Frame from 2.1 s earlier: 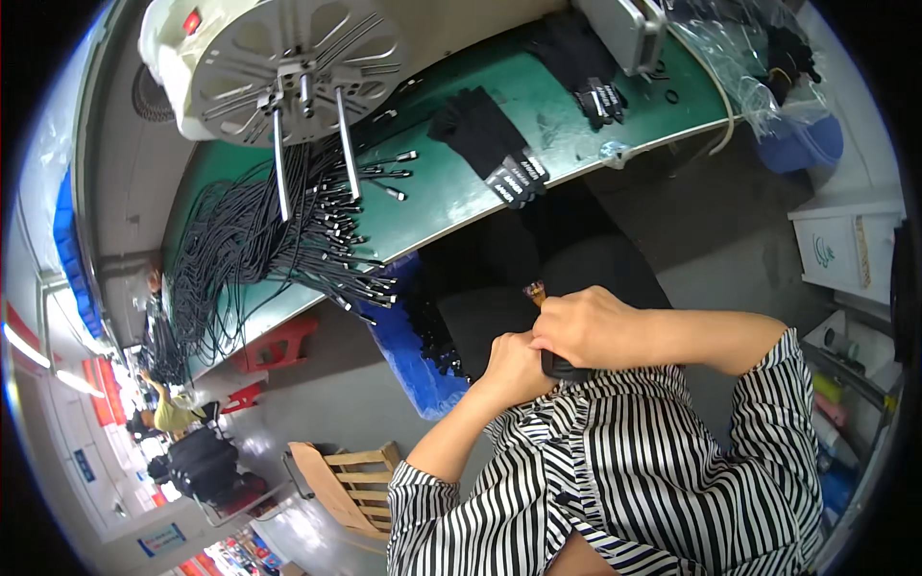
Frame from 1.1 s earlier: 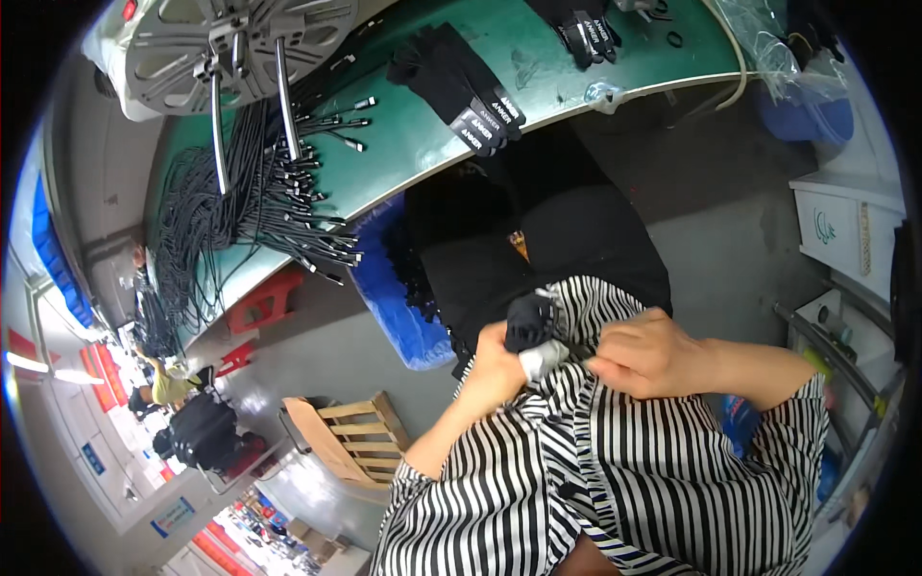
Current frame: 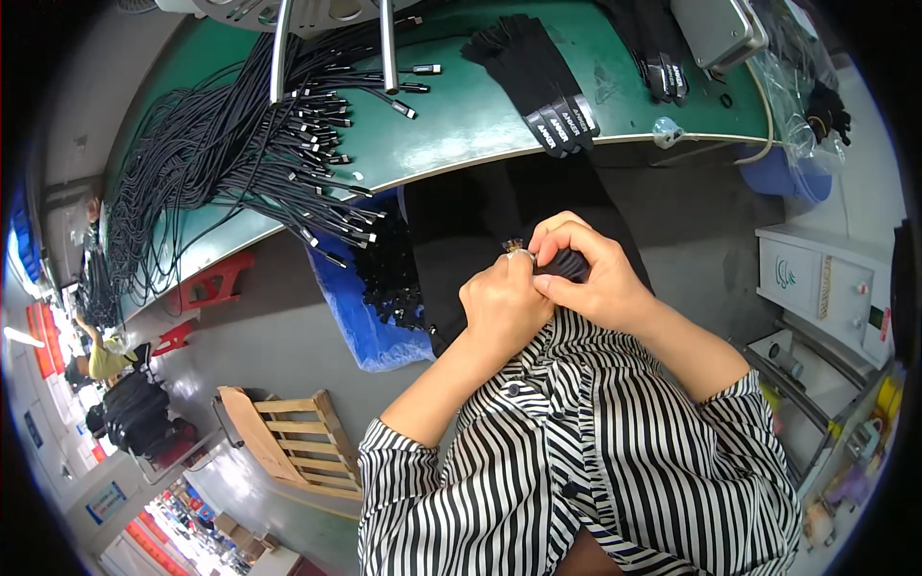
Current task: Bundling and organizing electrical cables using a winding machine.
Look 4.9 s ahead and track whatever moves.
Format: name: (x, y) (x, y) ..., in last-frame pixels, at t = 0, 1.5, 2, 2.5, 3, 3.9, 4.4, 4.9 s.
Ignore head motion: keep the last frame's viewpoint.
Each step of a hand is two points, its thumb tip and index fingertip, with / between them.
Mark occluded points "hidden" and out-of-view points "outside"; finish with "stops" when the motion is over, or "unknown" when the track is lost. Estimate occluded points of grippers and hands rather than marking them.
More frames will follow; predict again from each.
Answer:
coiled black cable: hidden hidden hidden hidden hidden (381, 182) (424, 186) (397, 119)
black hook-and-loop strap: hidden hidden (871, 257) (588, 98) (429, 184) hidden hidden hidden
left hand: (543, 275)/(529, 272) (529, 98)/(551, 62) (432, 73)/(439, 41) (343, 120)/(334, 111) (249, 139)/(244, 145) (365, 201)/(366, 175) (414, 222)/(404, 189) (341, 173)/(366, 109)
right hand: (546, 279)/(546, 262) (561, 20)/(566, 17) unknown

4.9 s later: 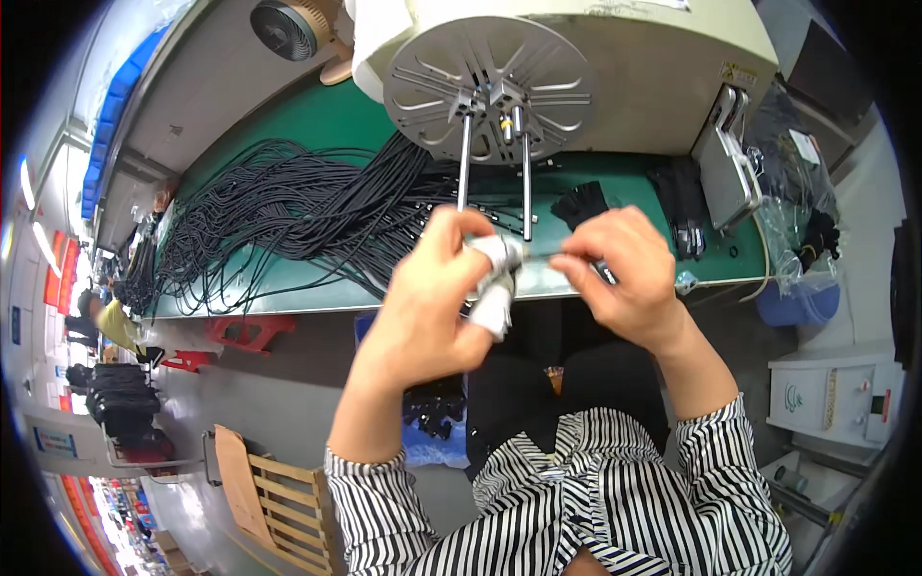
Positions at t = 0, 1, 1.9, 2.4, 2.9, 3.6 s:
coiled black cable: (530, 256) (482, 140) (491, 166) (486, 171) (480, 168) (530, 347)
left hand: (484, 280)/(514, 245) (438, 224)/(439, 216) (480, 223)/(498, 190) (520, 169)/(524, 159) (516, 171)/(523, 155) (573, 376)/(570, 345)
right hand: (555, 260)/(574, 250) (593, 210)/(595, 201) (545, 236)/(531, 199) (563, 195)/(550, 170) (534, 200)/(529, 180) (555, 359)/(537, 320)

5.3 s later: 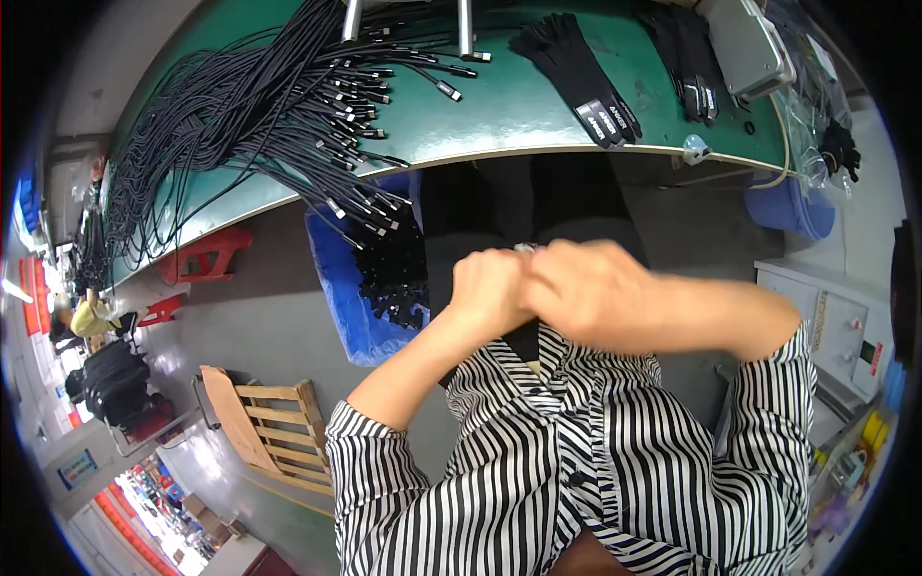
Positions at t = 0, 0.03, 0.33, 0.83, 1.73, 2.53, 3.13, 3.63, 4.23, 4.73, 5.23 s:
coiled black cable: hidden hidden (520, 330) (504, 319) (561, 262) (596, 191) (562, 231) (452, 308) hidden hidden hidden
black hook-and-loop strap: hidden hidden (550, 317) (551, 344) (533, 255) hidden hidden hidden hidden hidden hidden
left hand: (538, 297)/(523, 279) (540, 311)/(530, 290) (563, 363)/(557, 341) (527, 339)/(521, 320) (534, 283)/(520, 268) (579, 231)/(557, 215) (520, 228)/(512, 240) (481, 312)/(468, 294) (232, 211)/(223, 215) (193, 160)/(182, 188) (197, 145)/(185, 152)
right hand: (547, 301)/(550, 289) (544, 290)/(548, 276) (557, 335)/(557, 321) (570, 360)/(604, 360) (546, 277)/(544, 256) (610, 174)/(569, 118) (534, 230)/(512, 206) (449, 278)/(400, 249) (647, 101)/(664, 89) (636, 124)/(654, 96) (629, 160)/(650, 103)

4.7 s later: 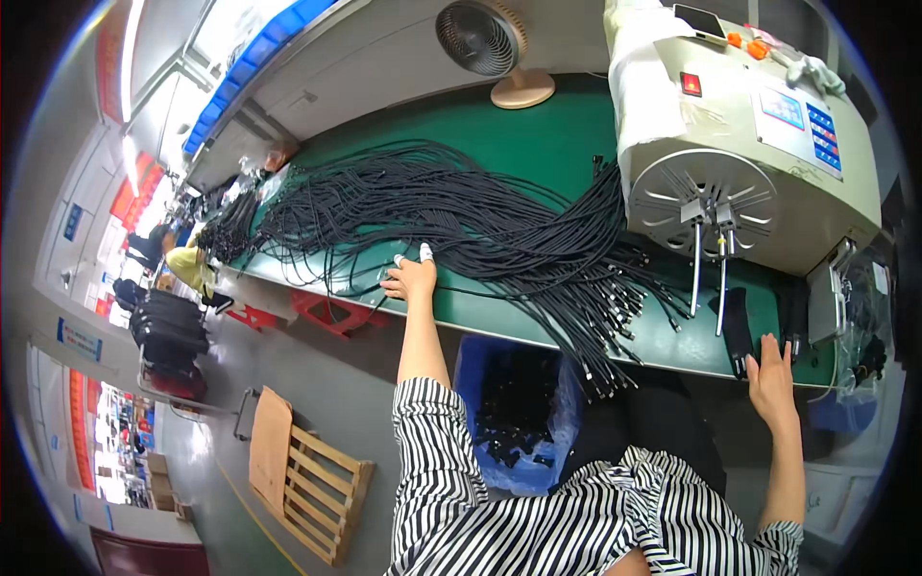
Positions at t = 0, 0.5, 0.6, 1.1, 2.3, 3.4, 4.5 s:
pile of loose black cables: (461, 228) (466, 239) (468, 237) (474, 225) (500, 231) (501, 241) (499, 218)
left hand: (422, 246)/(393, 258) (420, 230)/(401, 227) (419, 227)/(401, 224) (598, 214)/(568, 193) (557, 256)/(550, 235) (593, 298)/(587, 260) (465, 247)/(445, 248)
right hand: (753, 359)/(767, 338) (744, 382)/(764, 344) (742, 384)/(765, 346) (737, 386)/(761, 346) (748, 381)/(769, 342) (661, 322)/(664, 299) (558, 236)/(584, 210)

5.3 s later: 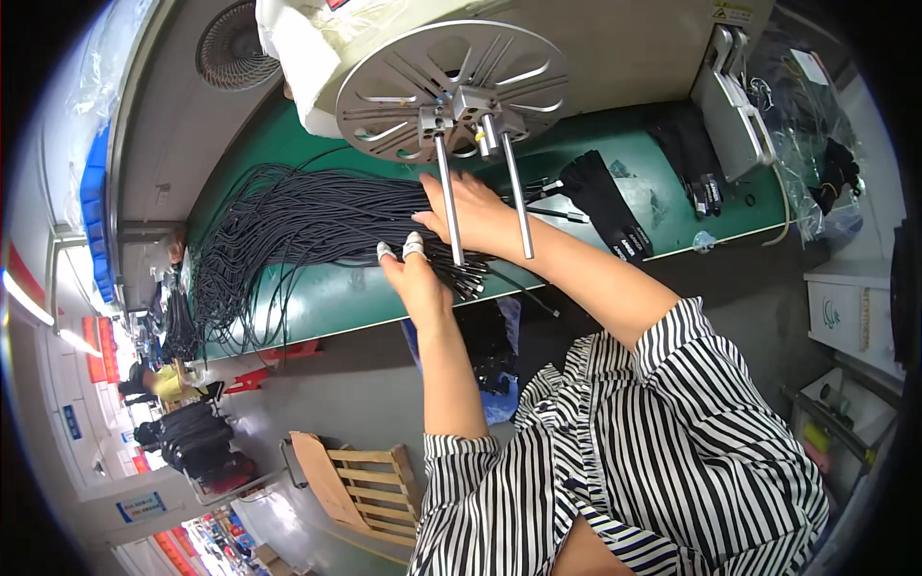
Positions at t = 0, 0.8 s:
pile of loose black cables: (329, 223) (347, 227)
left hand: (411, 236)/(386, 233) (585, 224)/(601, 191)
right hand: (422, 219)/(432, 182) (596, 161)/(591, 149)

